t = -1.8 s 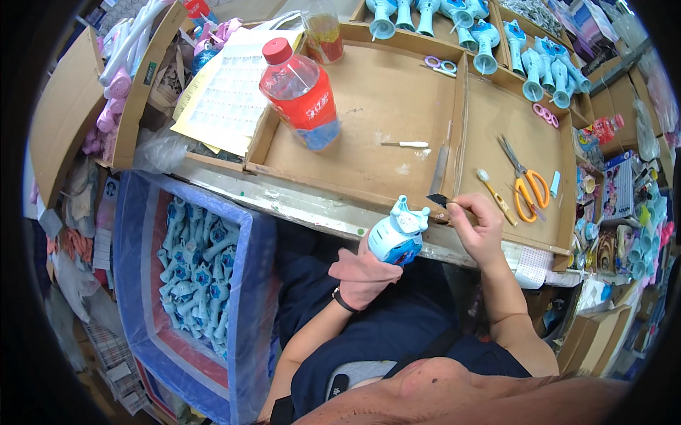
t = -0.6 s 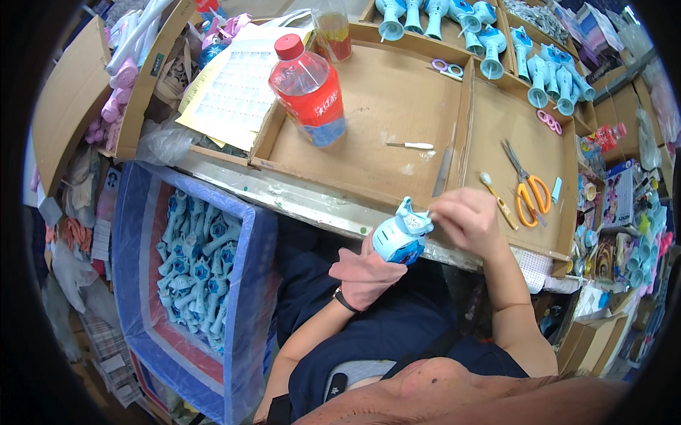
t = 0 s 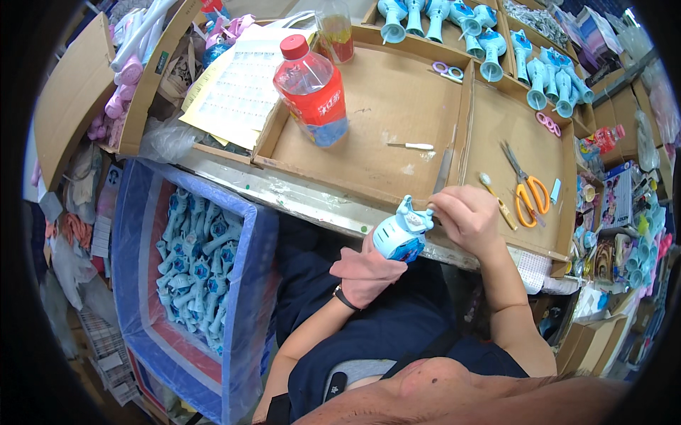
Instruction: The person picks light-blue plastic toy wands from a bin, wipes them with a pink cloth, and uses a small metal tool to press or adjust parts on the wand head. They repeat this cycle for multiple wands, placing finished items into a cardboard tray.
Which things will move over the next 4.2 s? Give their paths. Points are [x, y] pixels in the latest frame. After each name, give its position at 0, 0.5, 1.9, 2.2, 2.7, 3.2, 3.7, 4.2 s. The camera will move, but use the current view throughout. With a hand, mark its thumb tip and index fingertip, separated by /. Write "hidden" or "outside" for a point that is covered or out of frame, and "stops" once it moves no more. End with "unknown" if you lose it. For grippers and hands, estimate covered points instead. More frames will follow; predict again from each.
light-blue toy wand: [400, 235] [399, 237] [353, 316] [330, 333] [322, 320] [308, 302] [319, 279] [247, 294]
pink cloth: [365, 272] [365, 270] [332, 305] [317, 306] [316, 321] [303, 314] [244, 285] [264, 272]
small metal blade: [428, 205] [425, 213] [443, 239] stops
left hand: [411, 263]/[386, 226] [407, 264]/[387, 226] [376, 305]/[365, 262] [365, 317]/[366, 265] [364, 302]/[328, 259] [329, 287]/[301, 254] [251, 250]/[269, 223] [234, 239]/[271, 211]
right hand: [431, 209]/[433, 205] [432, 208]/[435, 204] [386, 299]/[377, 293] [375, 311]/[365, 309] [389, 262]/[353, 261] [362, 282]/[354, 261] [380, 300]/[383, 280] [363, 315]/[365, 296]

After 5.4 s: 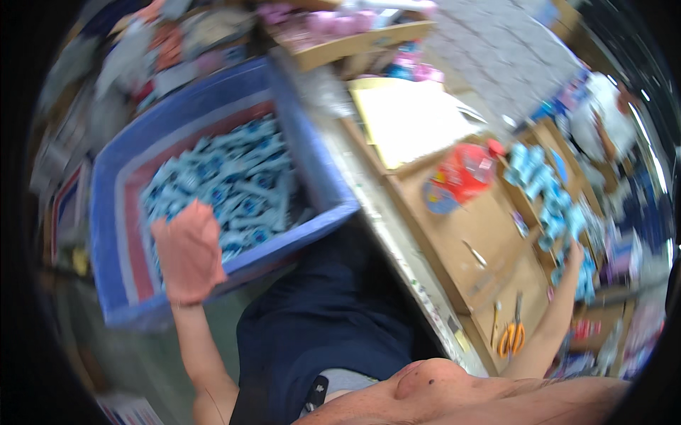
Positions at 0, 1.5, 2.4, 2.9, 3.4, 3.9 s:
light-blue toy wand: hidden [239, 178] [305, 260] [324, 231] [324, 224] [330, 242]
pink cloth: [189, 251] [180, 230] [271, 232] [278, 239] [295, 258] [295, 265]
left hand: [213, 242]/[209, 230] [194, 224]/[188, 231] [275, 237]/[302, 223] [336, 232]/[329, 216] [345, 233]/[335, 222] [305, 219]/[347, 252]
right hand: [570, 236]/[569, 236] [260, 144]/[273, 119] [315, 330]/[318, 322] [316, 280]/[328, 273] [314, 281]/[330, 271] [316, 301]/[320, 295]

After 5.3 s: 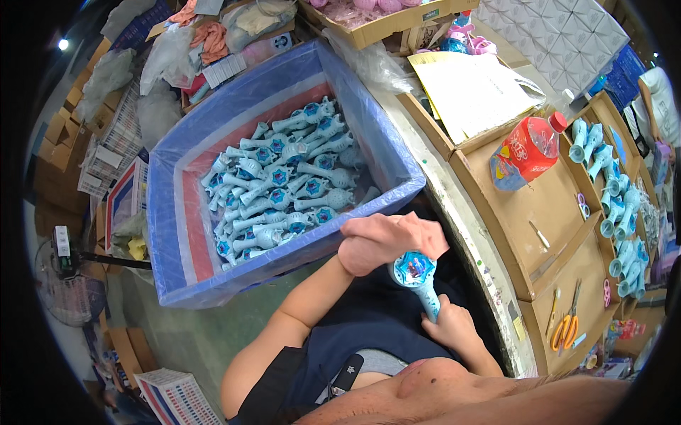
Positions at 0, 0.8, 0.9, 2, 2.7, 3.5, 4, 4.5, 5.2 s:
light-blue toy wand: [414, 272] [431, 275] [426, 275] [437, 234] [464, 228] [474, 226] [467, 239] [485, 233] [480, 238]
pink cloth: [387, 238] [384, 263] [380, 263] [383, 262] [398, 278] [399, 277] [411, 274] [409, 283] [406, 284]
left hand: [419, 241]/[413, 243] [435, 257]/[447, 251] [428, 253]/[439, 251] [420, 255]/[422, 273] [443, 285]/[439, 267] [444, 292]/[443, 285] [447, 288]/[443, 286] [445, 308]/[443, 300] [451, 271]/[448, 298]
right hand: [421, 317]/[436, 308] [429, 272]/[437, 263] [430, 273]/[438, 264] [453, 258]/[450, 225] [471, 228]/[473, 209] [492, 242]/[476, 220] [468, 242]/[487, 222] [518, 240]/[491, 211] [506, 245]/[475, 216]

